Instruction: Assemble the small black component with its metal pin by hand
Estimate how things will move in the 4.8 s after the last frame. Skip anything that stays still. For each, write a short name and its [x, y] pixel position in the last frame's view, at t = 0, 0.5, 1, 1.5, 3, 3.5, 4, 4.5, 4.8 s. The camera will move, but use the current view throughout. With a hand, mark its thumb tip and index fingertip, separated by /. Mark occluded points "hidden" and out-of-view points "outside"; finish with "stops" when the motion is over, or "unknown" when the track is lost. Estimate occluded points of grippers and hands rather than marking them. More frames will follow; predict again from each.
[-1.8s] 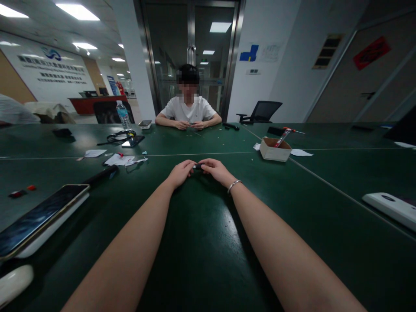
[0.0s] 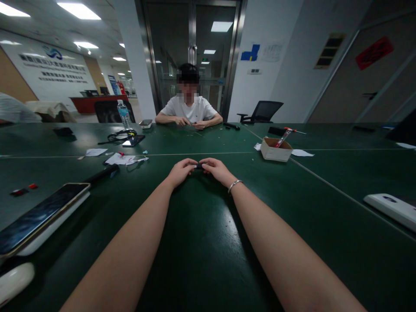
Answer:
left hand: [194, 166]/[197, 164] [195, 164]/[198, 165] [195, 165]/[197, 164] [195, 165]/[195, 164] [191, 160]/[191, 172] [189, 160]/[190, 173] [189, 162]/[188, 173] [187, 160]/[189, 172] [192, 158]/[191, 171]

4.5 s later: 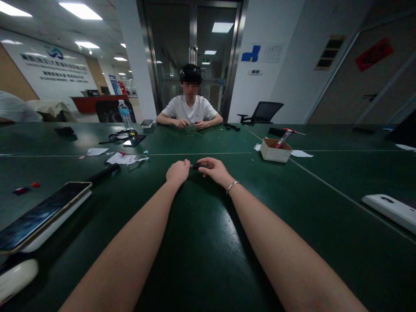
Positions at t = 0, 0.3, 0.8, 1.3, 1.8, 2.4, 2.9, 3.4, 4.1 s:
left hand: [188, 160]/[189, 172] [192, 158]/[192, 171] [195, 160]/[197, 169] [192, 158]/[194, 171] [196, 166]/[197, 166] [195, 163]/[194, 171] [196, 163]/[196, 164] stops
right hand: [198, 170]/[197, 163] [200, 165]/[199, 162] stops

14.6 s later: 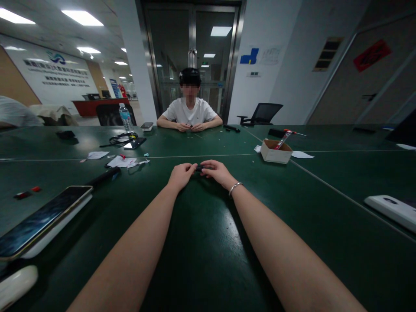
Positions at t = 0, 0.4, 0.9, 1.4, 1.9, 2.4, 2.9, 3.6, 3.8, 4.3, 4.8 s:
left hand: [197, 165]/[195, 173] [194, 165]/[194, 166] [193, 165]/[193, 166] [193, 163]/[192, 171] [192, 162]/[190, 174] [191, 162]/[189, 175] [193, 166]/[193, 167] [193, 165]/[195, 164] stops

